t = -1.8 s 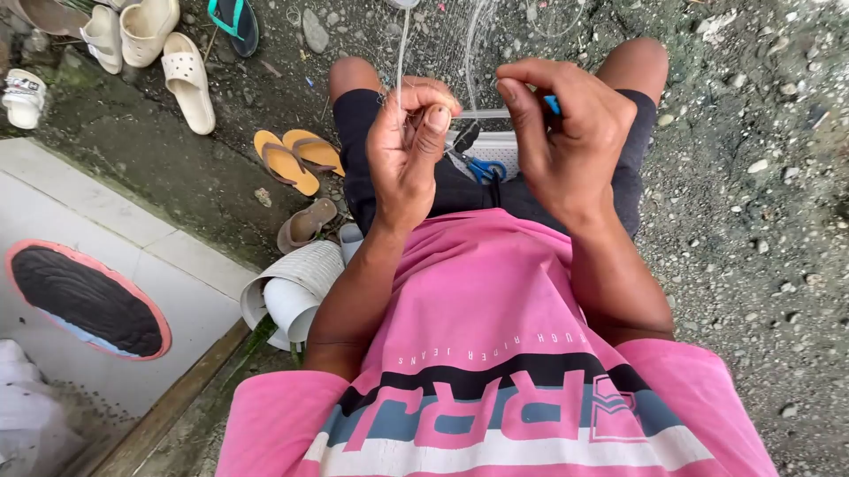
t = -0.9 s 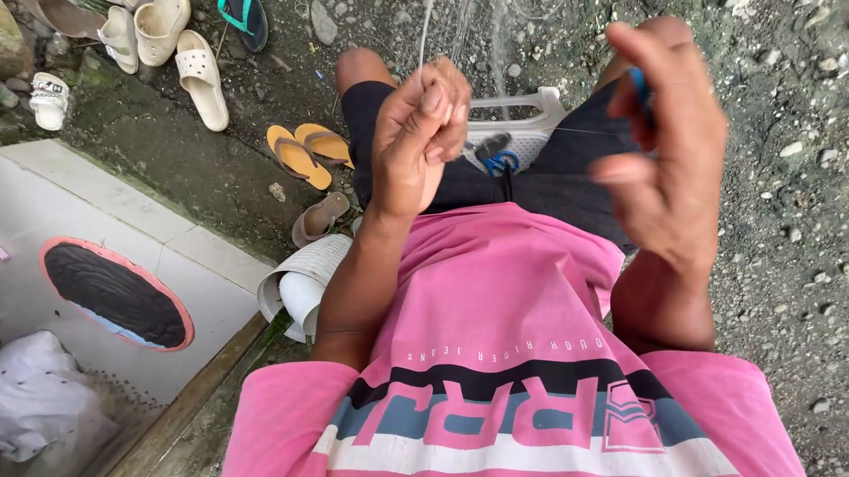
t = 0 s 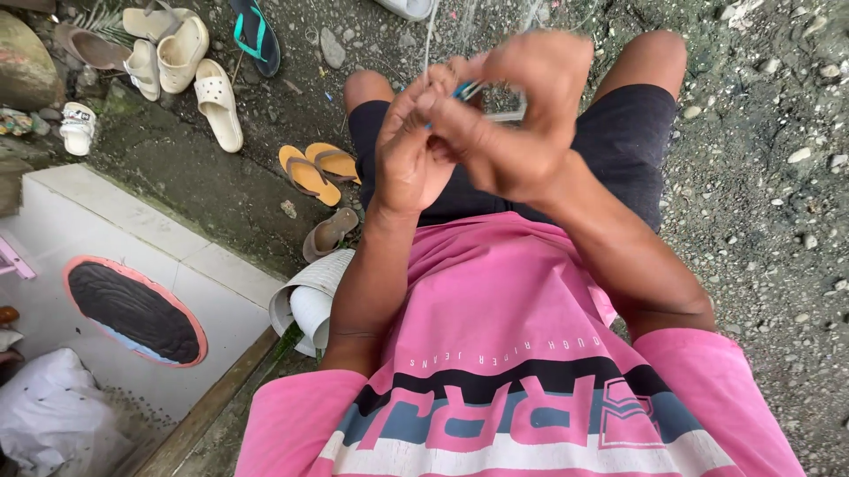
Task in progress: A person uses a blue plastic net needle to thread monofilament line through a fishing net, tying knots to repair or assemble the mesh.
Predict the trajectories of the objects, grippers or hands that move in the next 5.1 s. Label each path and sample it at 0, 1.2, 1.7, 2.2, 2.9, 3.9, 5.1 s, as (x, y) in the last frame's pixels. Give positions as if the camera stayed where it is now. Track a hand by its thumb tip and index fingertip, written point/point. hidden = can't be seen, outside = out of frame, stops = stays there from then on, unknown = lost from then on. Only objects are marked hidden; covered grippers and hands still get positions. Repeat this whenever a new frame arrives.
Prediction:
blue plastic net needle: (464, 90) (614, 220) (502, 119) (473, 158) (504, 279) (467, 154) (672, 97)
clear monofilament fishing net: (458, 33) (368, 55) (410, 66) (437, 66) (413, 53) (453, 54) (437, 69)
left hand: (428, 100)/(447, 103) (361, 97)/(380, 101) (435, 151)/(400, 150) (466, 159)/(432, 166) (460, 163)/(394, 169) (444, 122)/(455, 154) (460, 147)/(434, 126)
right hand: (441, 108)/(428, 106) (572, 204)/(550, 217) (487, 119)/(510, 105) (472, 161)/(468, 135) (502, 329)/(465, 257) (464, 168)/(462, 130) (567, 130)/(592, 80)

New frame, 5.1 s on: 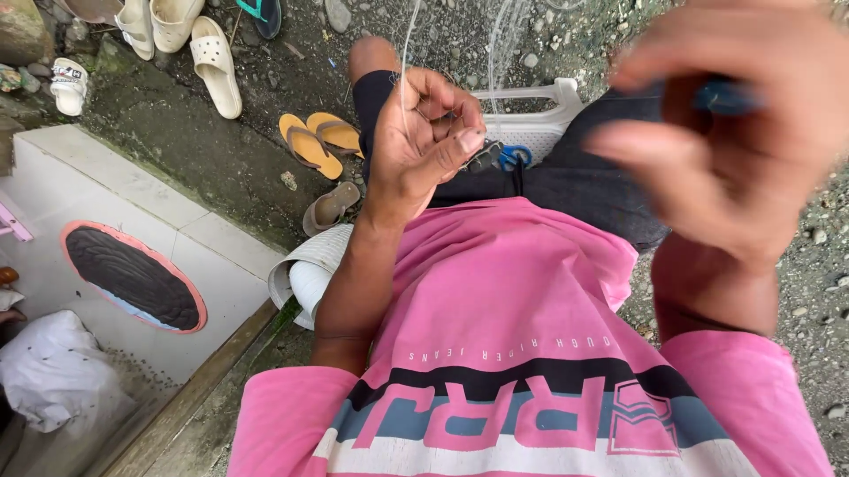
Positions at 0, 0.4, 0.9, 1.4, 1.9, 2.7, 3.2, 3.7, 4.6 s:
blue plastic net needle: (723, 98) (673, 34) (589, 144) (529, 223) (485, 282) (504, 272) (747, 15) outside (495, 104)
clear monofilament fishing net: (454, 46) (445, 48) (452, 52) (443, 52) (419, 49) (440, 40) (419, 60) (424, 55) (442, 52)
left hand: (474, 136)/(446, 110) (445, 104)/(455, 111) (488, 132)/(438, 142) (483, 130)/(436, 140) (460, 149)/(407, 145) (471, 138)/(433, 149) (442, 140)/(418, 152) (437, 139)/(411, 154) (468, 157)/(423, 156)
right hand: (598, 128)/(631, 72) (616, 57)/(584, 65) outside/(588, 42) outside/(590, 43) (474, 332)/(461, 241) (492, 231)/(516, 251) (699, 64)/(638, 61) outside/(731, 20) (500, 106)/(498, 81)

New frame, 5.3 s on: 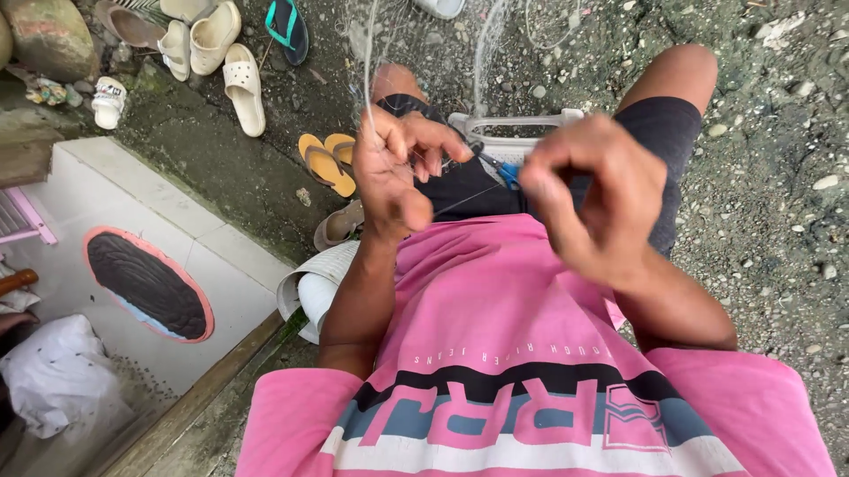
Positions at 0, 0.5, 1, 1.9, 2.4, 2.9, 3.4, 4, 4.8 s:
blue plastic net needle: (518, 126) (530, 134) (719, 256) (655, 219) (515, 289) (478, 100) (469, 129) (479, 111) (480, 340)
clear monofilament fishing net: (427, 60) (447, 73) (446, 75) (431, 67) (440, 73) (451, 67) (482, 41) (473, 41) (443, 41)
left hand: (415, 222)/(399, 153) (474, 231)/(425, 119) (469, 156)/(425, 158) (464, 134)/(409, 146) (487, 148)/(415, 151) (441, 119)/(439, 151) (456, 109)/(442, 133) (468, 99)/(452, 129) (426, 90)/(421, 120)
right hand: (536, 166)/(540, 171) (511, 120)/(514, 134) (744, 307)/(732, 280) (600, 224)/(585, 184) (488, 295)/(466, 247) (482, 90)/(494, 81) (464, 176)/(461, 107) (511, 80)/(492, 81) (458, 343)/(454, 364)

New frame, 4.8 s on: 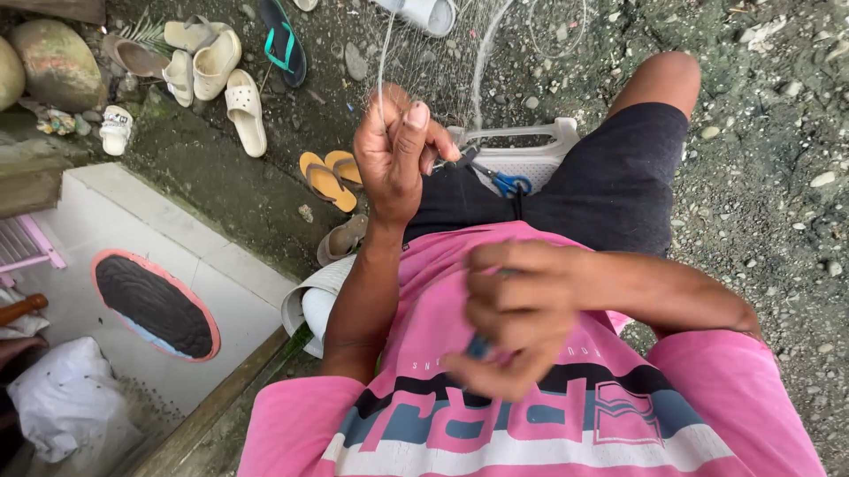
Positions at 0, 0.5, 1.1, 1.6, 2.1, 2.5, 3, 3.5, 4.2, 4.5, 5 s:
blue plastic net needle: (478, 347) (475, 296) (478, 142) (465, 167) (464, 165) (464, 163) (466, 170) (717, 120) (666, 151) (464, 287) (481, 168)
clear monofilament fishing net: (431, 64) (419, 77) (410, 93) (442, 91) (414, 104) (431, 102) (431, 103) (436, 99) (440, 106) (447, 107) (448, 108)
left hand: (418, 110)/(414, 137) (416, 141)/(392, 158) (442, 176)/(389, 175) (456, 183)/(416, 175) (360, 171)/(382, 168) (446, 225)/(403, 175) (446, 218)/(403, 171) (469, 163)/(415, 163) (470, 162)/(419, 168) (469, 183)/(423, 169) (461, 176)/(429, 174)
right hand: (457, 351)/(453, 371) (485, 271)/(447, 246) (494, 149)/(482, 114) (459, 193)/(431, 176) (502, 198)/(478, 198) (483, 151)/(484, 151) (480, 168)/(483, 161) (736, 110)/(642, 163) (587, 168)/(565, 153) (475, 337)/(449, 250) (489, 158)/(505, 150)

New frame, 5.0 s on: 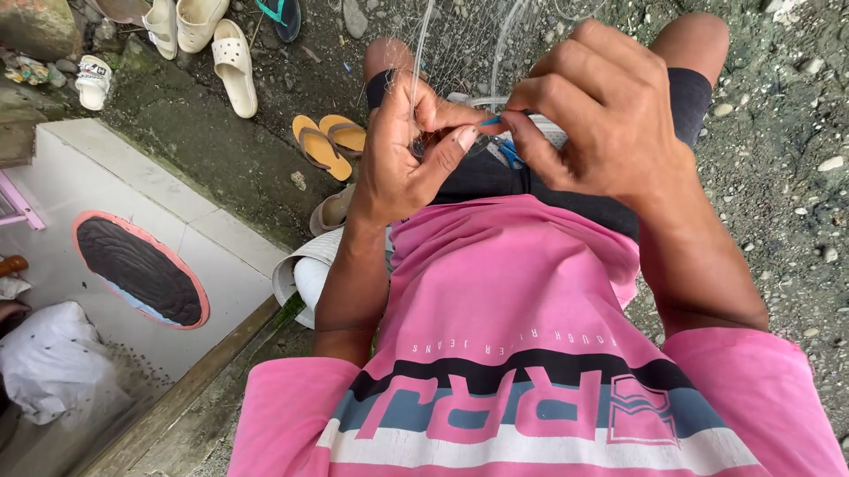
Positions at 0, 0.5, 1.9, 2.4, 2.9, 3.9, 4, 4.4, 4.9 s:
blue plastic net needle: (492, 122) (470, 298) (524, 100) (527, 110) (530, 120) (611, 129) (572, 204) (612, 241) (510, 134)
clear monofilament fishing net: (459, 50) (448, 46) (479, 48) (467, 46) (460, 52) (473, 49) (473, 52) (470, 63) (454, 65)
left hand: (470, 131)/(434, 127) (468, 115)/(423, 123) (493, 138)/(442, 137) (475, 157)/(426, 128) (472, 160)/(428, 133) (498, 134)/(445, 138) (495, 134)/(444, 141) (476, 132)/(430, 142) (475, 191)/(408, 145)
right hand: (503, 110)/(521, 102) (467, 296)/(461, 291) (526, 100)/(540, 88) (430, 362)/(415, 357) (516, 106)/(521, 112) (555, 135)/(552, 136) (540, 200)/(523, 187) (545, 239)/(525, 216) (529, 126)/(512, 125)

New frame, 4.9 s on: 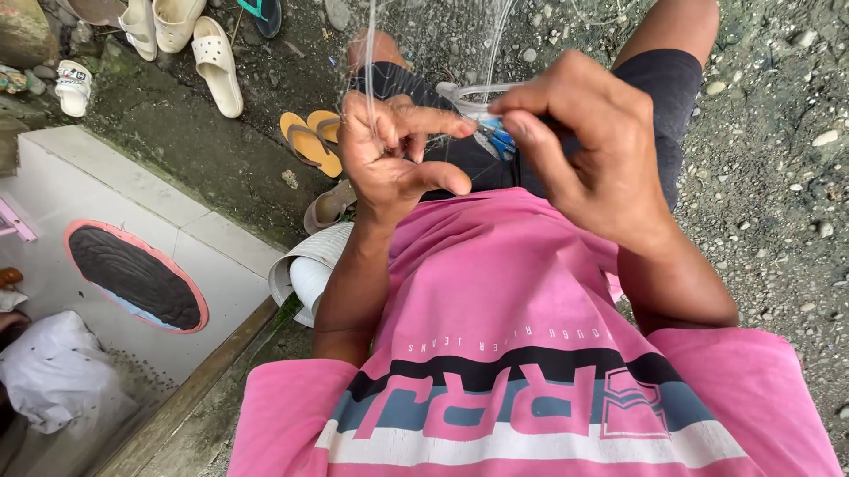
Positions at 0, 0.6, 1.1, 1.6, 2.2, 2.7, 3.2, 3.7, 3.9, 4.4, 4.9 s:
blue plastic net needle: (494, 123) (474, 106) (466, 109) (459, 111) (546, 74) (645, 32) (470, 110) (346, 165) (313, 175) (316, 180) (335, 160)
clear monofilament fishing net: (432, 53) (441, 33) outside outside outside outside outside outside outside (388, 5) (429, 21)
blue-handled scissors: (500, 139) (500, 139) (500, 139) (500, 139) (500, 139) (500, 139) (500, 139) (500, 139) (507, 115) (522, 67) (504, 139)
left hand: (461, 185)/(390, 139) (458, 156)/(399, 130) (402, 120)/(424, 103) (437, 101)/(394, 67) (481, 81)/(423, 105) (479, 80)/(431, 118) (485, 117)/(427, 89) (397, 79)/(394, 70) (373, 93)/(376, 76) (382, 95)/(350, 101) (419, 90)/(380, 97)
right hand: (513, 115)/(496, 114) (488, 80)/(497, 82) (449, 105)/(439, 82) (469, 131)/(453, 107) (677, 161)/(652, 122) (590, 67)/(555, 66) (505, 69)/(484, 43) (537, 89)/(524, 90) (464, 142)/(491, 82) (511, 53)/(509, 57) (466, 111)/(474, 122)

